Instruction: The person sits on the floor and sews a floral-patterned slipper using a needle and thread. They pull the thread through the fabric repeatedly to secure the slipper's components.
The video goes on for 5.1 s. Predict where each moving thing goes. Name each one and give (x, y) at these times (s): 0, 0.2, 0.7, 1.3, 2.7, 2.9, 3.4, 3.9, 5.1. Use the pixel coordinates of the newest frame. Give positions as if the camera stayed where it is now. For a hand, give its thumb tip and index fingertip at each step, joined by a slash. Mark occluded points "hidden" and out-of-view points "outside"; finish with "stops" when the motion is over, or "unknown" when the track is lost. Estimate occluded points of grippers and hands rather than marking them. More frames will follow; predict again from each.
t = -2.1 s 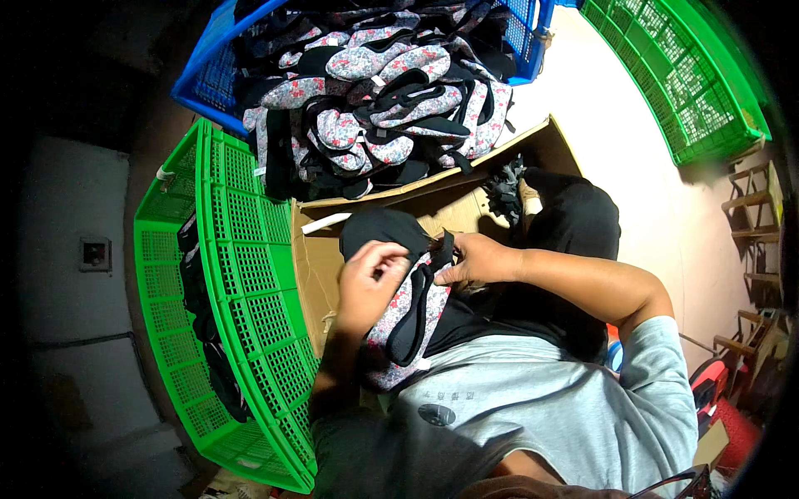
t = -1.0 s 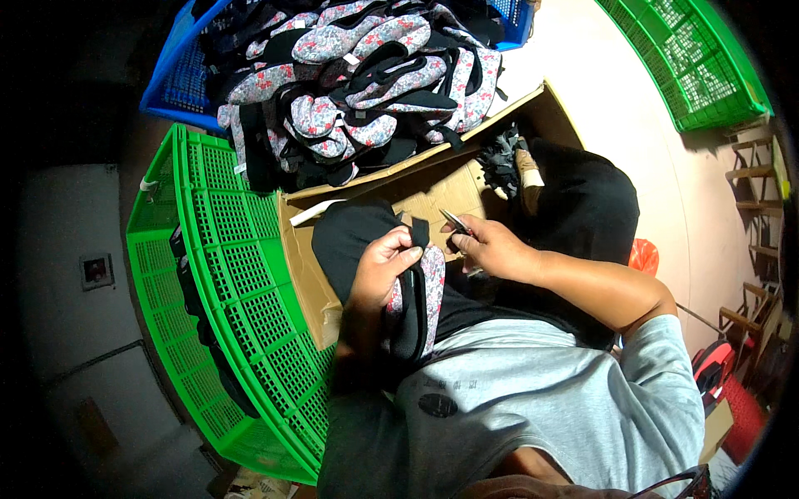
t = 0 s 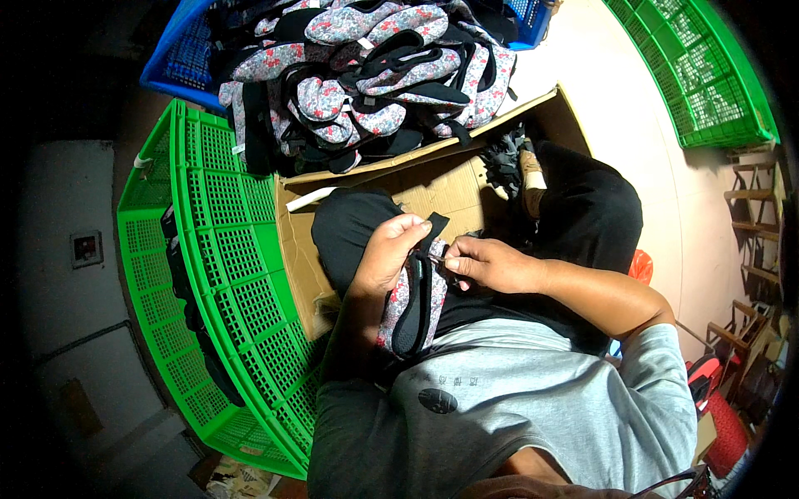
floral slipper with black trim: (413, 301) (414, 301) (416, 301) (415, 302) (413, 301) (410, 300) (413, 301) (412, 308) (400, 343)
small metal thread snips: (439, 261) (442, 258) (439, 256) (441, 255) (438, 253) (433, 257) (425, 259) (422, 264) (419, 283)
long white stick: (312, 197) (312, 197) (312, 197) (312, 197) (312, 197) (312, 197) (316, 196) (305, 201) (270, 252)
left hand: (427, 223)/(431, 232) (429, 223)/(433, 233) (432, 226)/(436, 234) (434, 224)/(437, 236) (347, 212)/(348, 200) (276, 205)/(278, 202) (295, 194)/(302, 197) (244, 207)/(257, 212) (226, 259)/(239, 260)
right hand: (448, 263)/(453, 269) (448, 261)/(455, 267) (444, 259)/(450, 266) (444, 254)/(448, 267) (442, 260)/(446, 266) (437, 263)/(442, 267) (430, 262)/(436, 266) (429, 268)/(434, 271) (427, 290)/(432, 289)

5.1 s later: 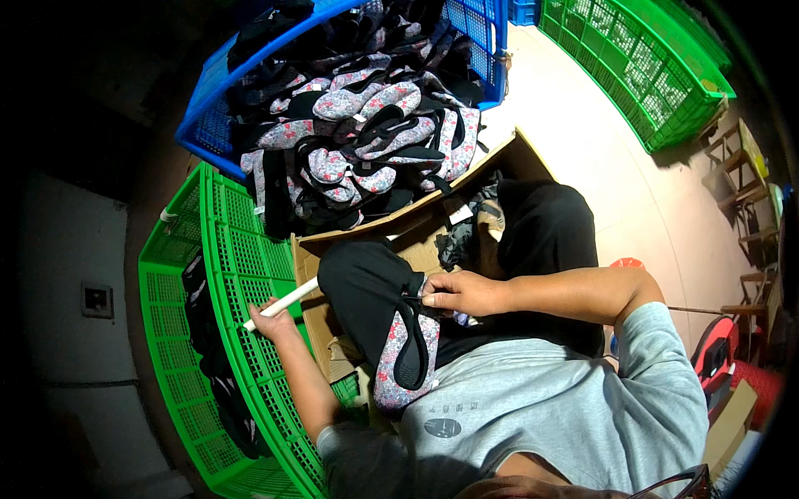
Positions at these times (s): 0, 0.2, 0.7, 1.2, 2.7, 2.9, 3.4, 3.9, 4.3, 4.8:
floral slipper with black trim: (407, 353) (408, 347) (414, 333) (414, 326) (417, 317) (419, 312) (420, 315) stops
small metal thread snips: (419, 298) (419, 296) (418, 294) (423, 290) (436, 272) (441, 286) (438, 282) (434, 281) stops
long white stick: (290, 299) (290, 298) (325, 268) (322, 252) (320, 242) stops
left hand: (249, 305)/(260, 306) (248, 308)/(260, 310) (269, 284)/(280, 287) (292, 259)/(295, 261) (422, 271)/(420, 271) (424, 265)/(424, 267) (420, 261)/(417, 269) stops
right hand: (426, 301)/(431, 304) (423, 301)/(428, 304) (425, 297)/(428, 298) (426, 292)/(431, 296) (440, 273)/(446, 285) (441, 284)/(448, 293) (440, 281)/(444, 287) stops

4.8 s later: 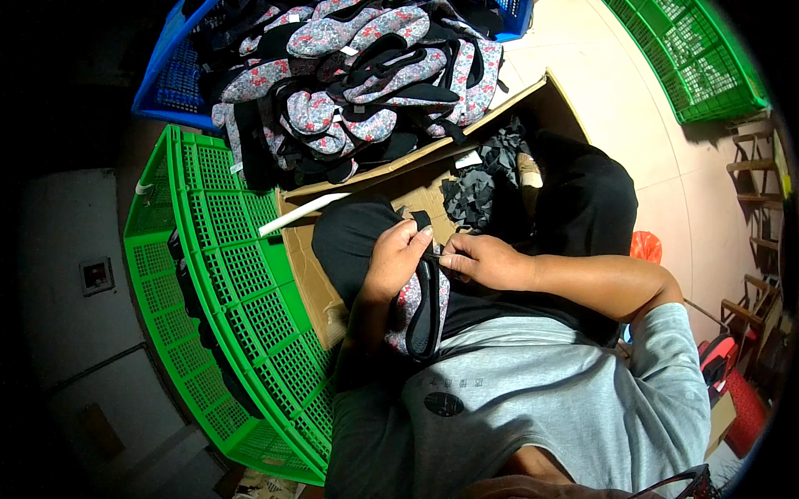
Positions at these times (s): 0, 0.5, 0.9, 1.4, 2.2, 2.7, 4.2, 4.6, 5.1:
small metal thread snips: (437, 257) (439, 255) (442, 256) (440, 257) (441, 252) (440, 253) (441, 248) (458, 227) (459, 236)
right hand: (443, 261)/(451, 261) (446, 261)/(452, 260) (448, 263)/(456, 254) (446, 262)/(455, 249) (444, 259)/(452, 251) (444, 260)/(454, 256) (446, 253)/(455, 254) (455, 233)/(465, 238) (459, 241)/(469, 245)

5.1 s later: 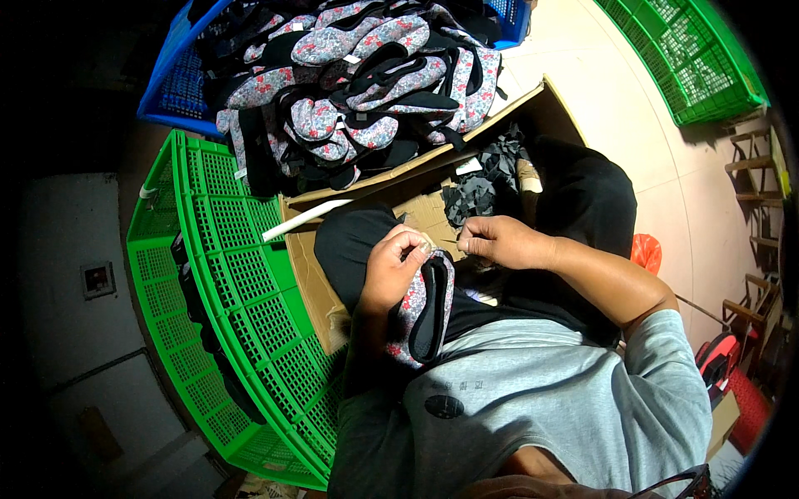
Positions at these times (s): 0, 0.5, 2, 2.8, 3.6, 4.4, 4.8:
small metal thread snips: (459, 240) (461, 242) (444, 253) (460, 238) (447, 256) stops
left hand: (430, 252)/(427, 248) (433, 252)/(431, 250) (432, 246)/(428, 245) (425, 263)/(422, 245) (428, 272)/(426, 270) (436, 273)/(433, 270) (436, 273)/(433, 271)
right hand: (459, 245)/(469, 248) (462, 249)/(473, 250) (448, 262)/(458, 258) (459, 245)/(470, 249) (449, 260)/(458, 265) stops

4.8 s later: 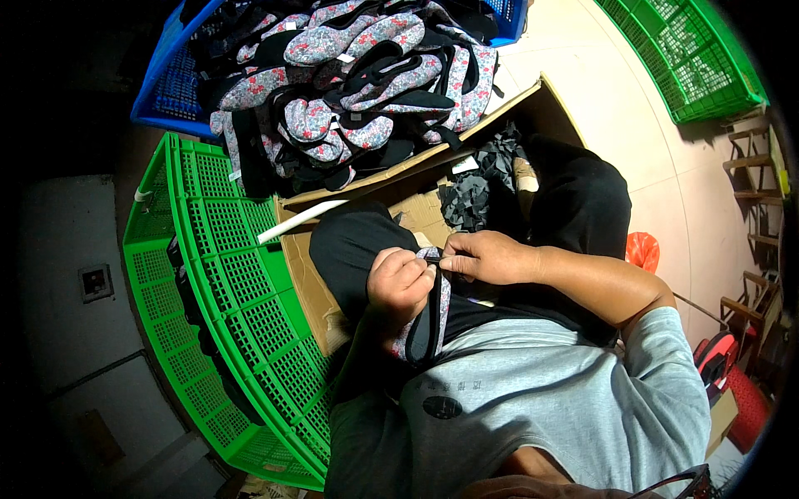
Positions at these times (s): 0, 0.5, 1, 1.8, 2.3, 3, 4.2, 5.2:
small metal thread snips: (438, 259) (438, 260) (439, 260) (442, 252) (434, 264) (434, 261) (433, 261) (443, 226)
left hand: (433, 275)/(430, 273) (433, 275)/(431, 274) (434, 274)/(430, 274) (415, 269)/(413, 270) (415, 269)/(412, 260) (420, 266)/(418, 256) (412, 260)/(407, 252) (414, 258)/(404, 238)
right hand: (443, 266)/(453, 263) (442, 266)/(452, 264) (444, 267)/(453, 261) (445, 256)/(454, 259) (445, 271)/(450, 265) (443, 269)/(449, 256) (440, 275)/(440, 253) (438, 238)/(446, 229)

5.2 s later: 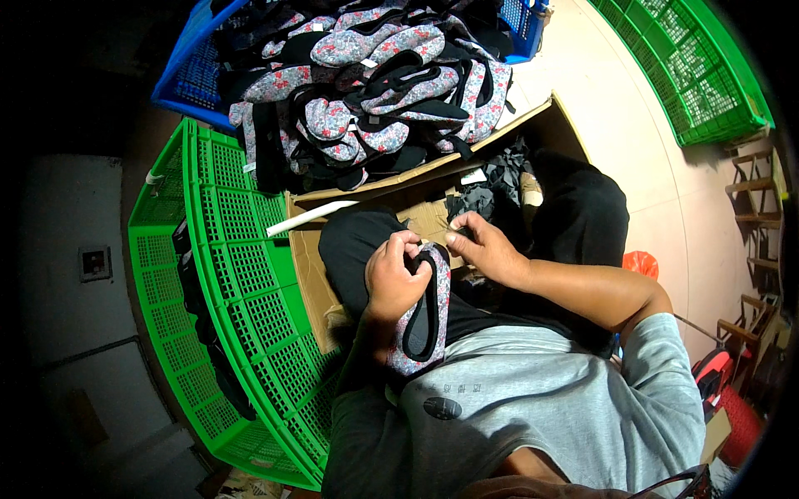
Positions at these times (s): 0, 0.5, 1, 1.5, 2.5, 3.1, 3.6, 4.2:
small metal thread snips: (451, 231) (449, 241) (436, 251) (437, 248) (439, 246) (444, 250) (440, 257) (444, 246)
left hand: (420, 260)/(413, 239) (426, 274)/(410, 259) (419, 270)/(408, 262) (413, 256)/(411, 254) (421, 276)/(412, 268) (410, 272)/(406, 268) (419, 269)/(417, 258) (417, 273)/(426, 266)
right hand: (445, 241)/(453, 234) (437, 256)/(445, 234) (437, 267)/(435, 242) (438, 264)/(435, 245) (442, 265)/(442, 245) (450, 268)/(439, 241) (443, 272)/(443, 249) (442, 267)/(441, 250)

